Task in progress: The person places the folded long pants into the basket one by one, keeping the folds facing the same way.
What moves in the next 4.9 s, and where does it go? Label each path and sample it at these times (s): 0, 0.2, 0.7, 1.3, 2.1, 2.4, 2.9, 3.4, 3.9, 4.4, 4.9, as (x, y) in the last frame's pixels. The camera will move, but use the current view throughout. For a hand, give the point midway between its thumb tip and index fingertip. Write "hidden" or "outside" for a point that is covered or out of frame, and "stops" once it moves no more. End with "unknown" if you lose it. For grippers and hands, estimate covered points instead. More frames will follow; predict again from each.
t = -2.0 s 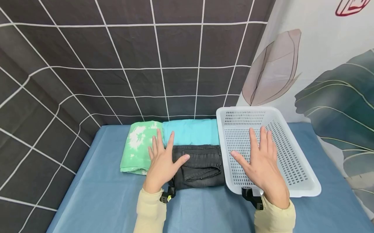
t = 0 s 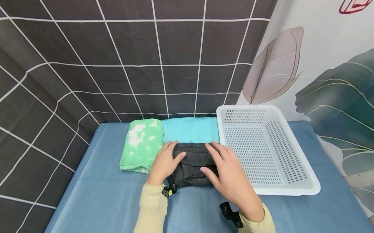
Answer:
right hand: (206, 156) (203, 161) (197, 170) (199, 169) (203, 175) (203, 181) (206, 185) (206, 188) (215, 181) (219, 179) (219, 177)

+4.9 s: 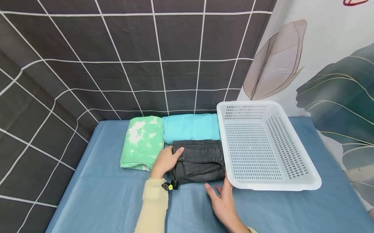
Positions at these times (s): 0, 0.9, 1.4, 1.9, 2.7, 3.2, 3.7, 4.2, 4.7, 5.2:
folded dark gray jeans: (198, 162) (196, 162) (195, 162) (193, 162) (192, 163) (192, 162) (191, 161) (190, 161) (188, 160) (187, 160)
left hand: (181, 148) (181, 148) (179, 147) (177, 145) (174, 144) (173, 143) (172, 142) (169, 142) (167, 141) (165, 141)

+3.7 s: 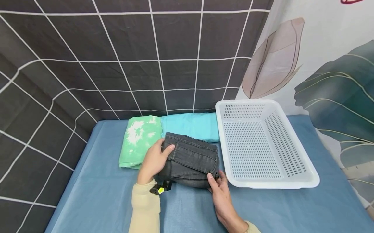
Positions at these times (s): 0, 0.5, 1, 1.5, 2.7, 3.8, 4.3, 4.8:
folded dark gray jeans: (189, 161) (188, 160) (187, 159) (185, 159) (184, 157) (183, 154) (186, 151) (191, 148)
left hand: (170, 142) (168, 141) (165, 141) (163, 140) (162, 140) (159, 138) (161, 135) (166, 133)
right hand: (218, 171) (216, 169) (215, 168) (215, 167) (216, 165) (216, 162) (219, 158) (224, 154)

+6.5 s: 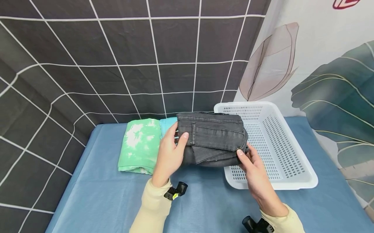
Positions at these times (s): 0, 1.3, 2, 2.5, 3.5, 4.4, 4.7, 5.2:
folded dark gray jeans: (211, 139) (227, 132) (236, 129) (241, 127) (250, 123) (253, 123) stops
left hand: (186, 126) (201, 122) (210, 118) (215, 117) (224, 113) (228, 113) stops
right hand: (242, 145) (257, 138) (265, 135) (269, 132) (279, 127) (284, 125) (284, 124) (286, 122)

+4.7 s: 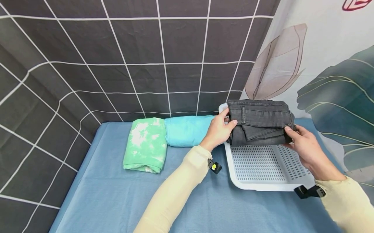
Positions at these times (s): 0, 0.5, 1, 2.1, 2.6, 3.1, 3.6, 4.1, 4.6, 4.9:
folded dark gray jeans: (259, 123) (260, 124) (259, 124) (256, 126) (256, 128) (252, 130) stops
left hand: (235, 113) (236, 114) (236, 114) (234, 116) (239, 120) (243, 122) (244, 121) (244, 120) (243, 118) (239, 115)
right hand: (290, 125) (292, 123) (290, 120) (285, 121) (284, 123) (281, 126) (278, 127) (279, 126) (281, 126) (277, 125)

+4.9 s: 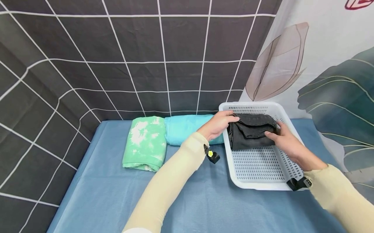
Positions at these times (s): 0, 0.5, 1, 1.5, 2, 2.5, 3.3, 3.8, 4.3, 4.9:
folded green tie-dye pants: (145, 144) (145, 144) (145, 144) (145, 144) (145, 144) (145, 144) (145, 144) (149, 142) (149, 144) (149, 150)
left hand: (239, 114) (220, 107) (194, 105) (168, 105) (155, 102) (148, 112) (149, 118) (148, 118) (146, 121) (141, 126)
right hand: (277, 124) (263, 128) (241, 144) (209, 171) (186, 178) (173, 177) (161, 164) (160, 166) (161, 168) (166, 171)

